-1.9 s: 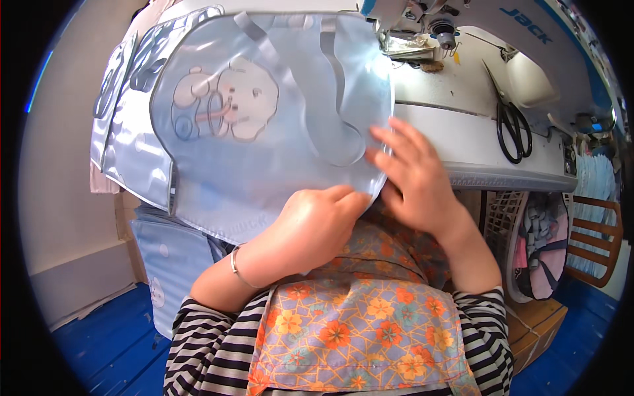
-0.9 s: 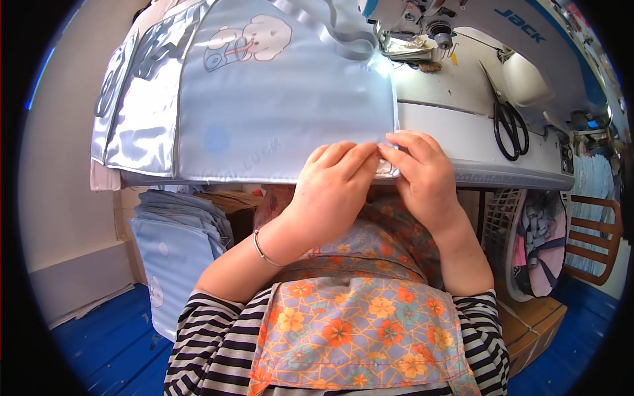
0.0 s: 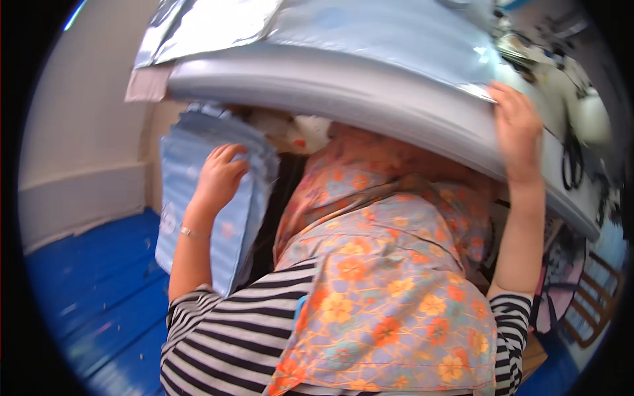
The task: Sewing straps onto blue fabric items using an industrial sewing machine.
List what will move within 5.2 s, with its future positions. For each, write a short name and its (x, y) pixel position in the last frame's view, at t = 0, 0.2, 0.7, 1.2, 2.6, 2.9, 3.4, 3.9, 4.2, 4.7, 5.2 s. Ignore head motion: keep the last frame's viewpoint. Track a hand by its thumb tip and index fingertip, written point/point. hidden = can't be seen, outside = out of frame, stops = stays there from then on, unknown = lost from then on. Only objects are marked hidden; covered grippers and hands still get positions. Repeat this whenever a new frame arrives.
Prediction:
blue fabric panel with puppy-and-cup print and strap: (381, 35) (379, 18) outside stops
blue fabric panel with puppy-face print: (213, 203) (220, 207) (366, 122) (396, 119) (433, 70) (429, 44) (418, 12) (392, 17) (392, 56) (409, 63) (442, 80)
left hand: (240, 172)/(243, 167) (216, 154)/(219, 150) (468, 76)/(465, 72) (475, 65)/(473, 56) (331, 157)/(371, 115) (324, 106)/(363, 70) (335, 40)/(365, 21) (367, 88)/(380, 67) (446, 142)/(447, 126) (428, 95)/(453, 72) unknown
right hand: (500, 103)/(492, 90) (491, 98)/(484, 84) (483, 105)/(482, 80) (459, 153)/(449, 130) (484, 152)/(481, 129) (486, 135)/(481, 114) (483, 91)/(479, 72) (478, 80)/(476, 56) (487, 90)/(480, 69) (566, 239)/(569, 235) (548, 247)/(546, 244)

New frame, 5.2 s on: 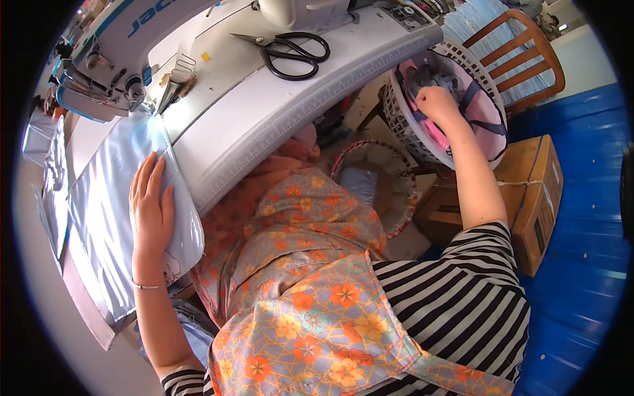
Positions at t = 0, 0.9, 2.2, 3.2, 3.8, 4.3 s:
blue fabric panel with puppy-face print: (127, 213) (112, 238) (135, 212) (119, 183) (107, 195) (107, 195)
gray ribbon strap: hidden (276, 141) (85, 231) (93, 229) (81, 261) (91, 212)
right hand: (420, 100)/(418, 100) (248, 231)/(219, 226) (181, 112)/(175, 112) (189, 128)/(173, 129) (204, 168)/(193, 171) (177, 117)/(186, 117)

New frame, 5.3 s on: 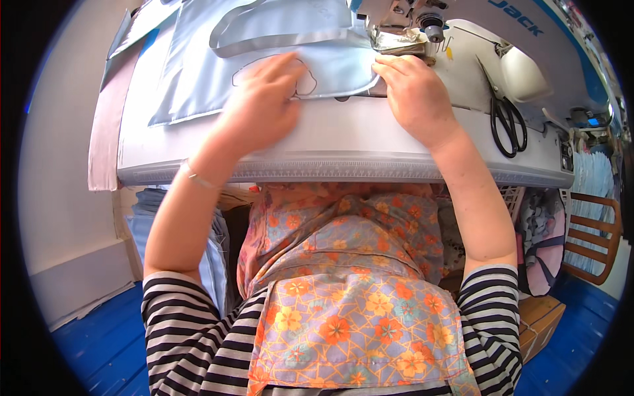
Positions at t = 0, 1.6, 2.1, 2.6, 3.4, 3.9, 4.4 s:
blue fabric panel with puppy-face print: (267, 51) (268, 121) (234, 130) (248, 119) (262, 55) stops
blue fabric panel with puppy-and-cup print: (154, 238) (154, 238) (154, 238) (178, 283) (233, 206) (257, 192) (265, 182)
left hand: (287, 96)/(297, 66) (340, 212)/(354, 172) (352, 192)/(360, 148) (194, 235)/(198, 226) (349, 107)/(354, 101) (360, 87)/(364, 75) (369, 84)/(365, 76)
right hand: (390, 82)/(376, 67) (387, 146)/(375, 137) (393, 154)/(378, 142) (402, 119)/(390, 110) (366, 168)/(351, 139) (363, 154)/(352, 144) (382, 134)/(371, 124)

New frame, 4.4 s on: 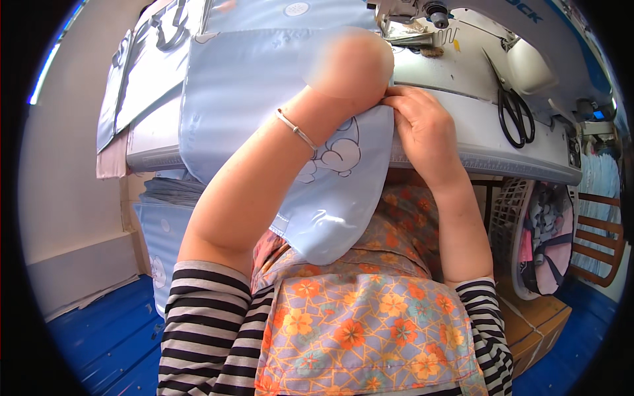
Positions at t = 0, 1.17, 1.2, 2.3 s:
blue fabric panel with puppy-and-cup print: (282, 139) (278, 82) (277, 79) (253, 64)
left hand: (384, 67)/(380, 59) (256, 155)/(277, 118) (255, 149)/(276, 113) (297, 143)/(302, 134)
right hand: (396, 110)/(387, 99) (406, 111)/(391, 99) (406, 108)/(391, 96) (389, 71)/(377, 52)

